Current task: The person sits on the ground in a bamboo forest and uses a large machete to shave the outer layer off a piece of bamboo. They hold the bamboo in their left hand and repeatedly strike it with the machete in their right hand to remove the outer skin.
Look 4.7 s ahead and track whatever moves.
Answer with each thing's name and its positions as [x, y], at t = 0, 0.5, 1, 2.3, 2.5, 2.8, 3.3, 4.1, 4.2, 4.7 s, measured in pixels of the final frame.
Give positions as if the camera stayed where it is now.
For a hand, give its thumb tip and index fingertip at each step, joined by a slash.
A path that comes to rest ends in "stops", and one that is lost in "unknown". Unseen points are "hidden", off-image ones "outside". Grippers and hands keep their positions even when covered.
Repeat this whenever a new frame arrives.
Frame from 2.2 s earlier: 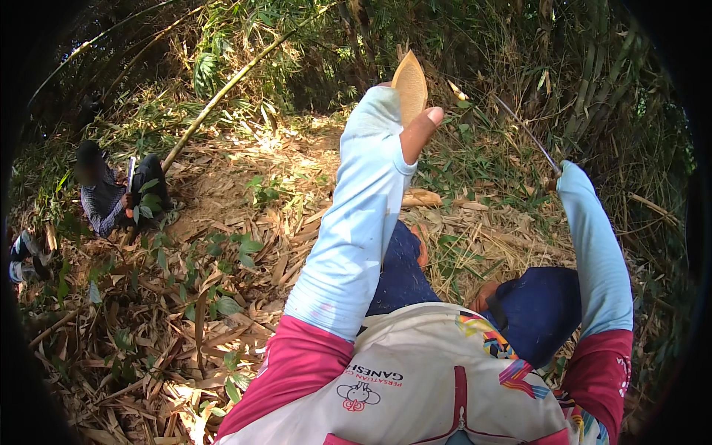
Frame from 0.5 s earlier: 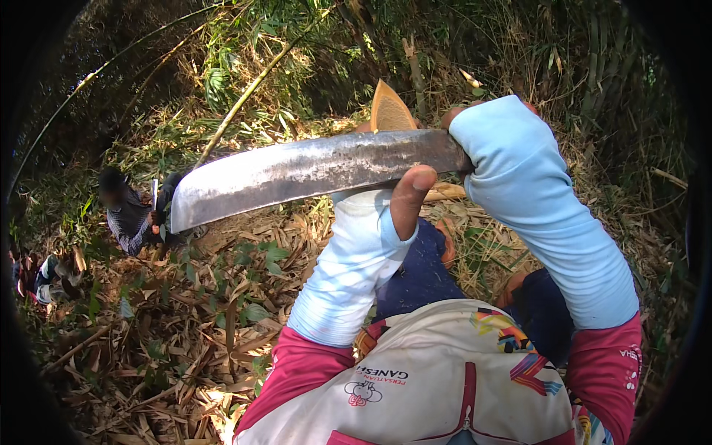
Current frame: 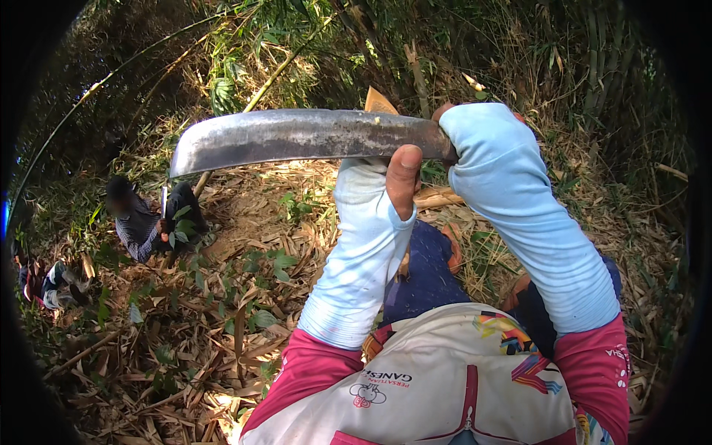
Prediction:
steel machete: [339, 135] [351, 157] [344, 133] [448, 76] [490, 165] [520, 128] [406, 163] [423, 175] [422, 172] [419, 153]
pointed bamboo piece: [380, 106] [388, 118] [383, 105] [367, 144] [366, 144] [387, 138] [420, 120] [446, 126] [446, 124] [461, 107]
left hand: [417, 151]/[406, 144] [430, 164]/[406, 143] [420, 148]/[400, 133] [398, 131]/[377, 127] [393, 134]/[375, 117] [414, 135]/[392, 114] [475, 184]/[424, 114] [499, 190]/[462, 136] [499, 186]/[465, 135] [499, 169]/[458, 124]
right hand: [459, 151]/[446, 136] [471, 151]/[458, 144] [463, 147]/[455, 137] [456, 163]/[470, 145] [488, 220]/[497, 211] [504, 198]/[514, 187] [519, 142]/[517, 139] [529, 140]/[528, 131] [528, 140]/[525, 128] [531, 116]/[526, 105]

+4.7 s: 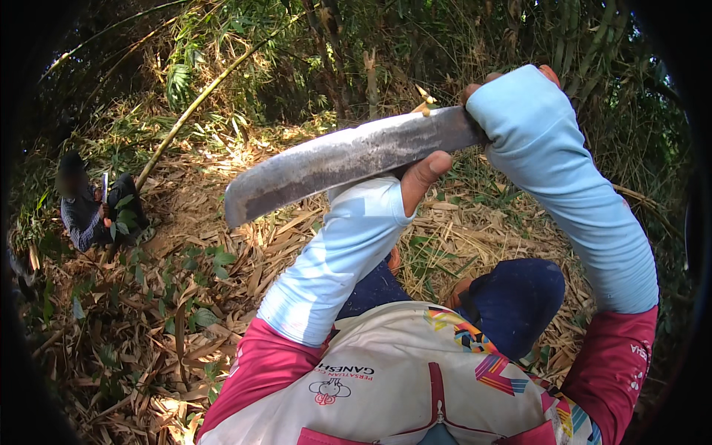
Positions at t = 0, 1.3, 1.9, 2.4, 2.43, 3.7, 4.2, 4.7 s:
steel machete: [373, 149] [378, 134] [423, 58] [360, 177] [361, 178] [367, 128] [352, 108] [360, 64]
pointed bamboo piece: [421, 109] hidden [403, 140] [414, 133] [414, 134] [426, 111] [416, 101] [390, 125]
left hand: [451, 168]/[414, 125] [447, 140]/[419, 117] [448, 169]/[417, 133] [455, 200]/[410, 128] [456, 202]/[408, 126] [457, 163]/[441, 139] [446, 147]/[428, 128] [426, 129]/[399, 116]
right hand: [485, 124]/[482, 113] [482, 111]/[484, 102] [500, 129]/[502, 108] [465, 169]/[463, 159] [463, 169]/[463, 160] [479, 161]/[475, 151] [464, 158]/[457, 140] [435, 149]/[437, 127]

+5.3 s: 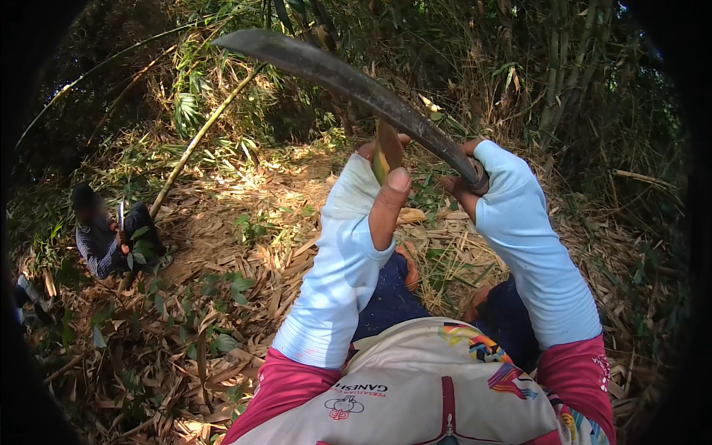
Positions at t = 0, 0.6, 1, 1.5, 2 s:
steel machete: [382, 102] [382, 212] [397, 208] [405, 187] [417, 215]
pointed bamboo piece: [387, 159] [410, 163] [425, 162] [436, 166] [447, 170]
left hand: [401, 176]/[390, 149] [454, 222]/[419, 155] [473, 225]/[428, 161] [475, 211]/[443, 169] [498, 244]/[455, 178]
right hand: [449, 187]/[456, 166] [494, 184]/[480, 165] [505, 183]/[501, 171] [521, 179]/[515, 166] [526, 194]/[522, 181]

